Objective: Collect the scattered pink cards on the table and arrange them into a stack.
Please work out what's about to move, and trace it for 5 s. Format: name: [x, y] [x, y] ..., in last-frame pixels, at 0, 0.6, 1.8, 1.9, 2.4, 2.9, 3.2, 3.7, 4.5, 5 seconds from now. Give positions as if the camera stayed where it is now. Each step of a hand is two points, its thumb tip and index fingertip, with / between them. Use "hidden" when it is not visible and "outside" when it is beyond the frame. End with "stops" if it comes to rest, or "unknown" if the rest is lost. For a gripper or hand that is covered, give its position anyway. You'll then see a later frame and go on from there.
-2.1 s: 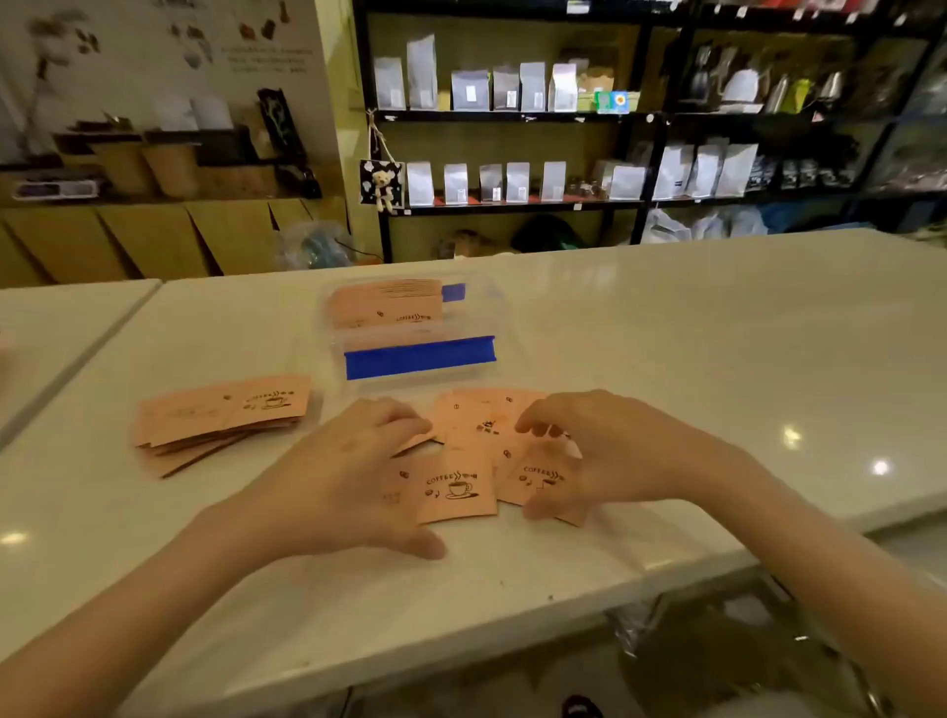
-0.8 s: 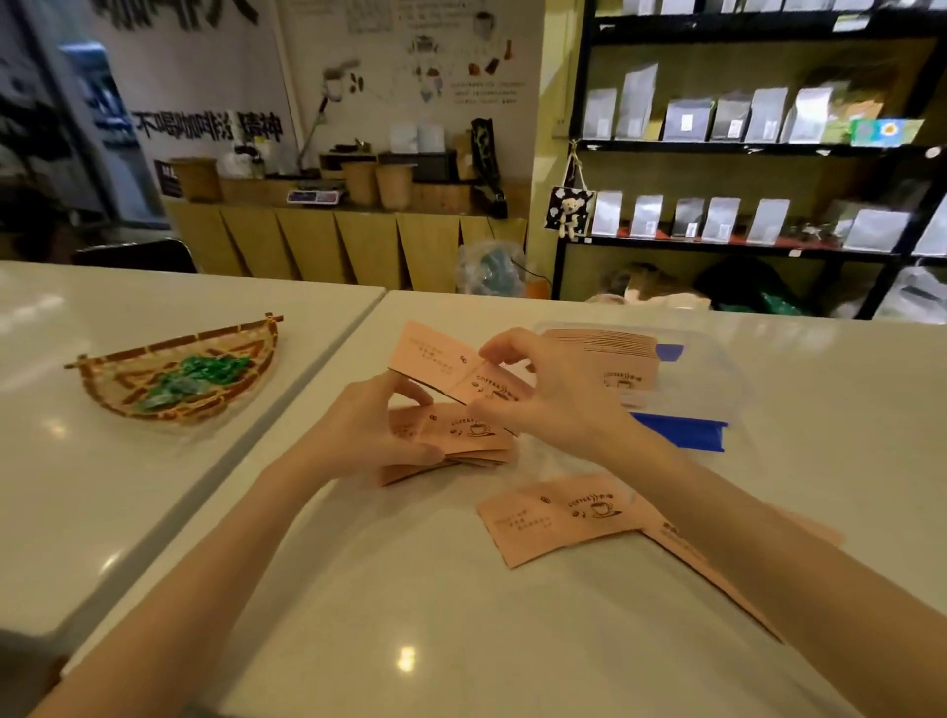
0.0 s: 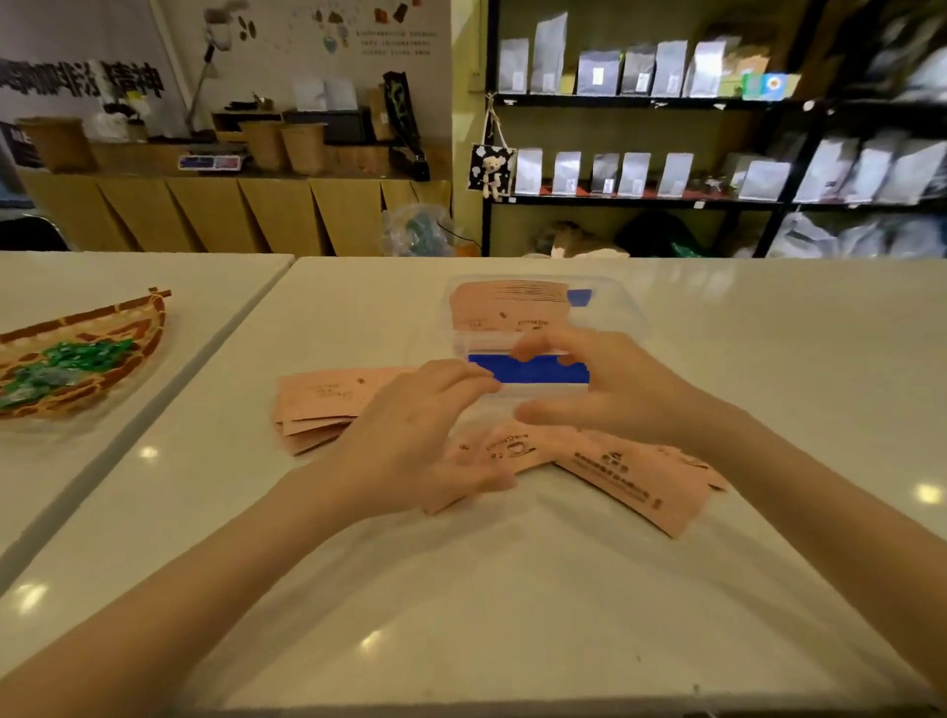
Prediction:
pink card with coffee cup print: [496, 454] [505, 456] [353, 395] [345, 401] hidden hidden hidden hidden hidden hidden
pink card with dark text line: [629, 475] [617, 461] [384, 356] [381, 369] [363, 376] [363, 376] [363, 376] [363, 376] hidden hidden
pink card with coffee cup print: [678, 457] [678, 457] [678, 457] [678, 457] [678, 457] [678, 457] [681, 455] [636, 403] [348, 377] [360, 389]
stack of pink cards: [340, 410] [340, 410] [340, 410] [340, 410] [340, 410] [340, 410] [340, 410] [340, 410] [340, 410] [371, 398]
left hand: [526, 472]/[520, 371] [541, 480]/[515, 441] [389, 420]/[360, 339] [374, 421]/[314, 322] [489, 391]/[488, 337] [644, 473]/[648, 410] [640, 467]/[638, 413] [590, 421]/[589, 374] [326, 399]/[325, 361] [327, 382]/[309, 363]
right hand: [506, 404]/[496, 346] [617, 495]/[615, 443] [376, 374]/[390, 341] [372, 386]/[383, 352] [455, 393]/[453, 343] [671, 477]/[662, 412] [686, 484]/[677, 428] [640, 425]/[629, 373] [376, 393]/[369, 364] [383, 384]/[372, 346]

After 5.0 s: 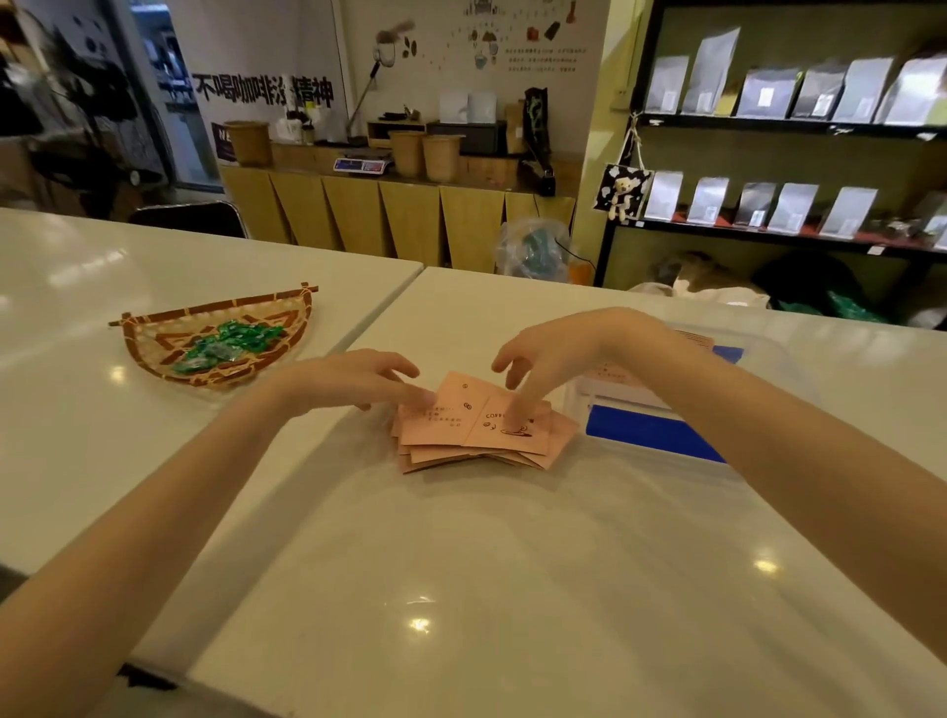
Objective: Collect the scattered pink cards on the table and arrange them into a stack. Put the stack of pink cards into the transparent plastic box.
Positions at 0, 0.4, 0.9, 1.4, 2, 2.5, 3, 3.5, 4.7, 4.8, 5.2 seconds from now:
pink card with coffee cup print: [476, 423] [474, 434] [476, 451] [643, 488] [692, 531] [689, 527] [682, 517] [690, 519] [833, 345] [821, 323] [756, 326]
stack of pink cards: [481, 429] [480, 433] [484, 440] [639, 446] [687, 499] [686, 493] [680, 490] [685, 490] [810, 344] [803, 322] [742, 326]
left hand: [443, 406]/[425, 378] [435, 430]/[433, 397] [438, 443]/[444, 393] [593, 462]/[614, 379] [640, 507]/[652, 422] [636, 520]/[638, 413] [606, 491]/[629, 417] [609, 490]/[640, 413] [785, 399]/[775, 357] [786, 374]/[759, 336] [725, 360]/[706, 327]
right hand: [498, 419]/[488, 373] [503, 437]/[488, 408] [502, 451]/[492, 408] [661, 498]/[663, 399] [718, 540]/[728, 460] [735, 553]/[746, 430] [716, 528]/[724, 450] [735, 543]/[759, 442] [857, 285]/[825, 282] [833, 265]/[803, 269] [777, 286]/[754, 288]

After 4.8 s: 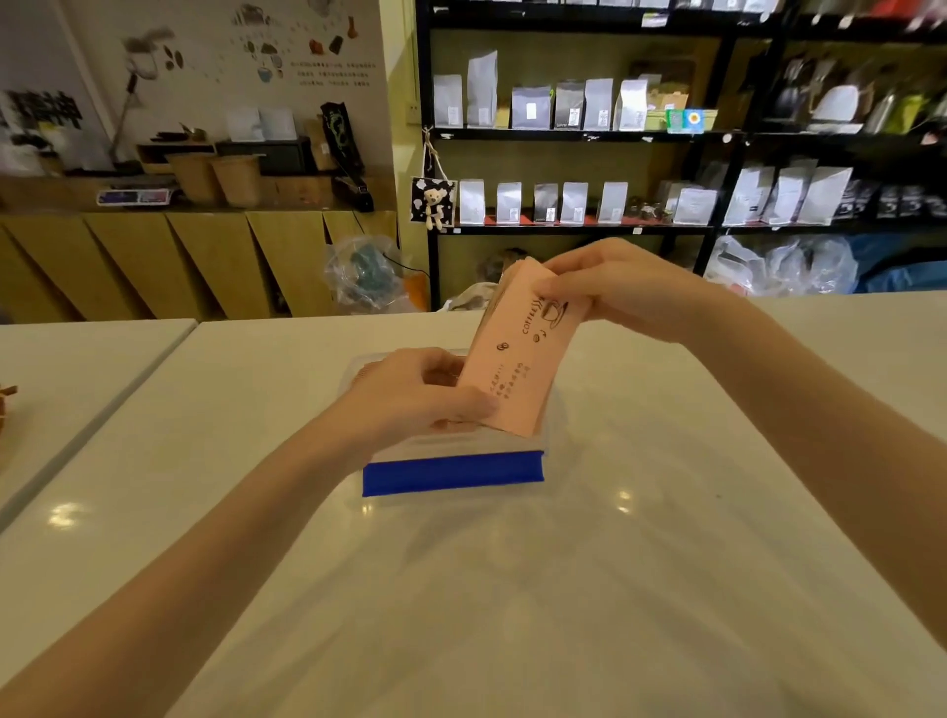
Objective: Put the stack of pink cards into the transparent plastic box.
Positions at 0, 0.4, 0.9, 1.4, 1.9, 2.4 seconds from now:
pink card with coffee cup print: [522, 348] [492, 353] [437, 411] [422, 430] stops
stack of pink cards: [518, 345] [488, 349] [437, 397] [426, 414] stops
left hand: [509, 398]/[489, 364] [475, 387]/[463, 353] [396, 417]/[415, 371] [379, 428]/[409, 383] [384, 423]/[396, 368] [393, 421]/[392, 370]
right hand: [530, 289]/[516, 292] [506, 307]/[495, 309] [481, 393]/[474, 363] [462, 423]/[463, 399] [455, 357]/[466, 367] [469, 334]/[447, 374]

